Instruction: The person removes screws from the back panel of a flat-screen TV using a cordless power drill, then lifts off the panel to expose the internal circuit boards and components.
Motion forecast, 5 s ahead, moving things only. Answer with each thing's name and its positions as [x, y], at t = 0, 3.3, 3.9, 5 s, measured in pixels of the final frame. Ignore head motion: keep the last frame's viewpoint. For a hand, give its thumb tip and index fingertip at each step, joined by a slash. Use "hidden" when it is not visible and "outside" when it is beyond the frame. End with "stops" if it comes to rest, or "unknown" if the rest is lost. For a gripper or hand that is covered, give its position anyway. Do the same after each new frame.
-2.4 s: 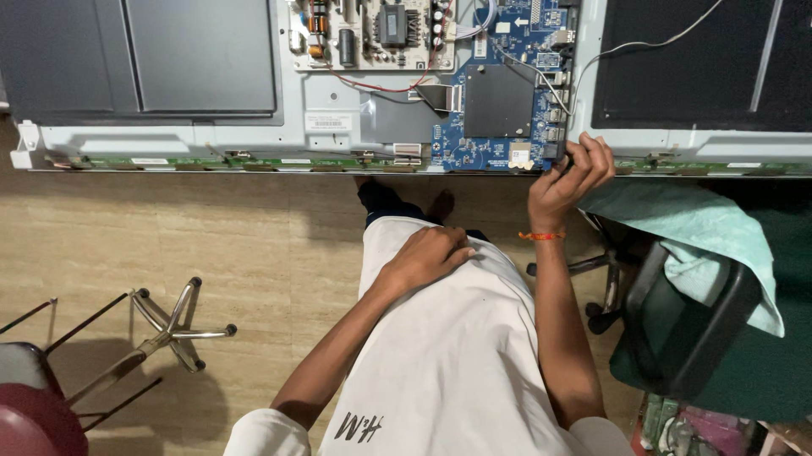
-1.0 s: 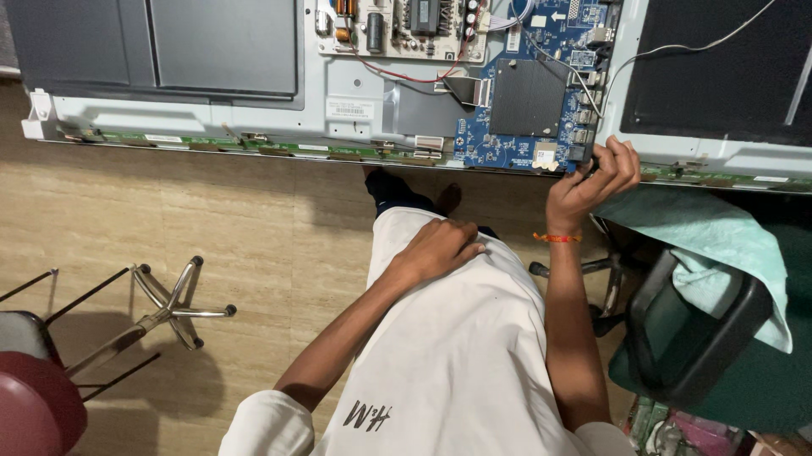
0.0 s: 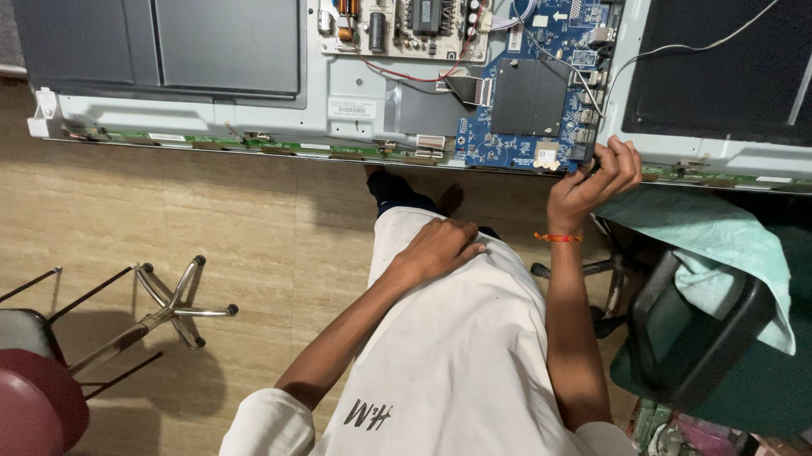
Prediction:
black office chair draped with a mint towel: [702, 317] [702, 317] [692, 303] [551, 342]
left hand: [483, 248]/[467, 245] outside [390, 190]/[386, 198] [315, 294]/[316, 298]
right hand: [587, 158]/[593, 147] [585, 159]/[590, 145] [700, 309]/[769, 318] [555, 332]/[598, 350]

